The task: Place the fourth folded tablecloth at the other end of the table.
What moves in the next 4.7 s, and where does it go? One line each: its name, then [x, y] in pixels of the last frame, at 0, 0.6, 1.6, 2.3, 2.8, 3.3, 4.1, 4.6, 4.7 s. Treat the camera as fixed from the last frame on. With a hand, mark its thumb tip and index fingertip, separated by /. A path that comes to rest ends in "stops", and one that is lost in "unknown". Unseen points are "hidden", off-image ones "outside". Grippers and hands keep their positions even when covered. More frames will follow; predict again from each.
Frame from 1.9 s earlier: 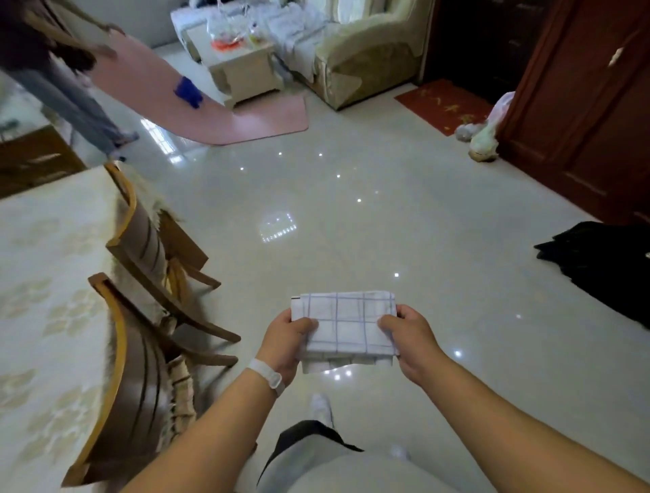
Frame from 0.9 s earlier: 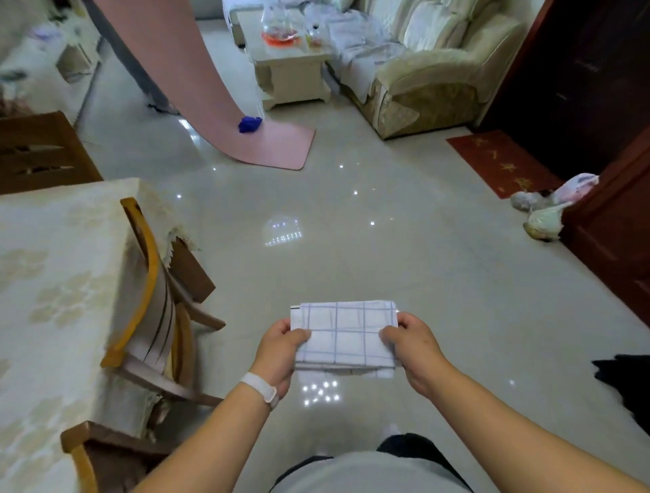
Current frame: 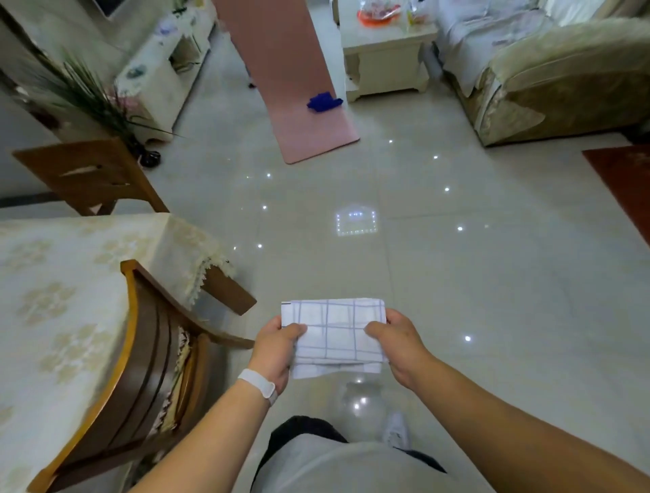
folded white checked tablecloth: [334, 334] [303, 234] [214, 169] [215, 109] [181, 99] [115, 81] [81, 77] [55, 85] [50, 89]
left hand: [304, 330]/[305, 319] [280, 234]/[283, 228] [194, 177]/[194, 172] [195, 115]/[194, 118] [166, 108]/[165, 107] [95, 85]/[94, 83] [69, 82]/[67, 83] [42, 89]/[41, 90] [36, 93]/[35, 94]
right hand: [369, 331]/[362, 318] [332, 229]/[331, 229] [235, 158]/[236, 154] [233, 98]/[229, 97] [196, 89]/[193, 85] [134, 72]/[129, 70] [93, 69]/[89, 68] [63, 78]/[59, 78] [58, 82]/[54, 81]

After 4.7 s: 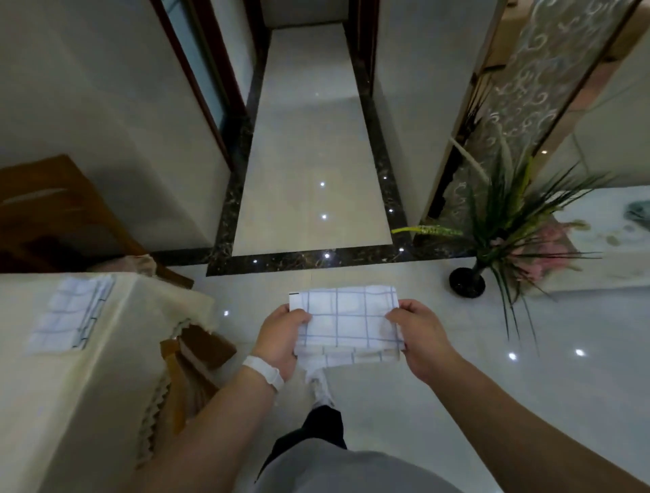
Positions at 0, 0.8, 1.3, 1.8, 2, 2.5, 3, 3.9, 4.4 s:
folded white checked tablecloth: [346, 323] [249, 209] [185, 205] [137, 214] [111, 234] [57, 289] [58, 311] stops
left hand: [311, 317]/[313, 311] [220, 215]/[223, 209] [160, 212]/[161, 216] [113, 228]/[113, 226] [92, 255]/[86, 249] [36, 319]/[28, 316] [33, 342]/[31, 344] [68, 336]/[77, 336] [63, 310]/[60, 306]
right hand: [389, 316]/[384, 310] [276, 194]/[272, 192] [205, 186]/[202, 186] [153, 195]/[148, 198] [126, 214]/[123, 215] [70, 262]/[70, 264] [71, 283]/[65, 280] [37, 314]/[27, 317] [45, 319]/[33, 329]

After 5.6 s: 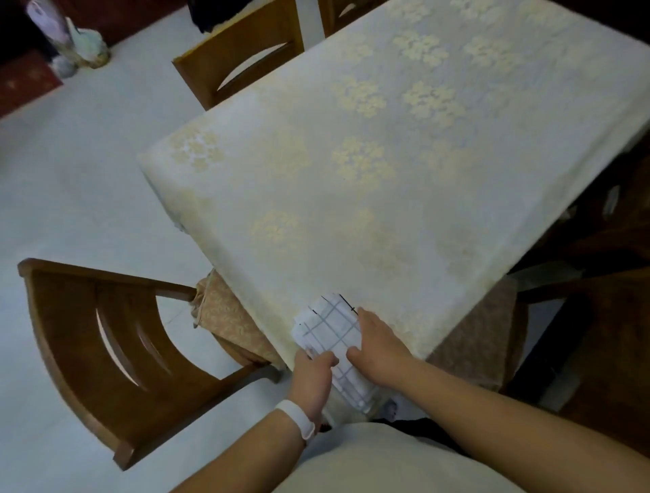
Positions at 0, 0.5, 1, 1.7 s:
left hand: [338, 359]/[327, 350] [327, 310]/[315, 288] [327, 316]/[326, 292] [334, 323]/[327, 295]
right hand: [348, 346]/[359, 305] [388, 356]/[414, 335] [368, 381]/[380, 369] [366, 377]/[382, 370]

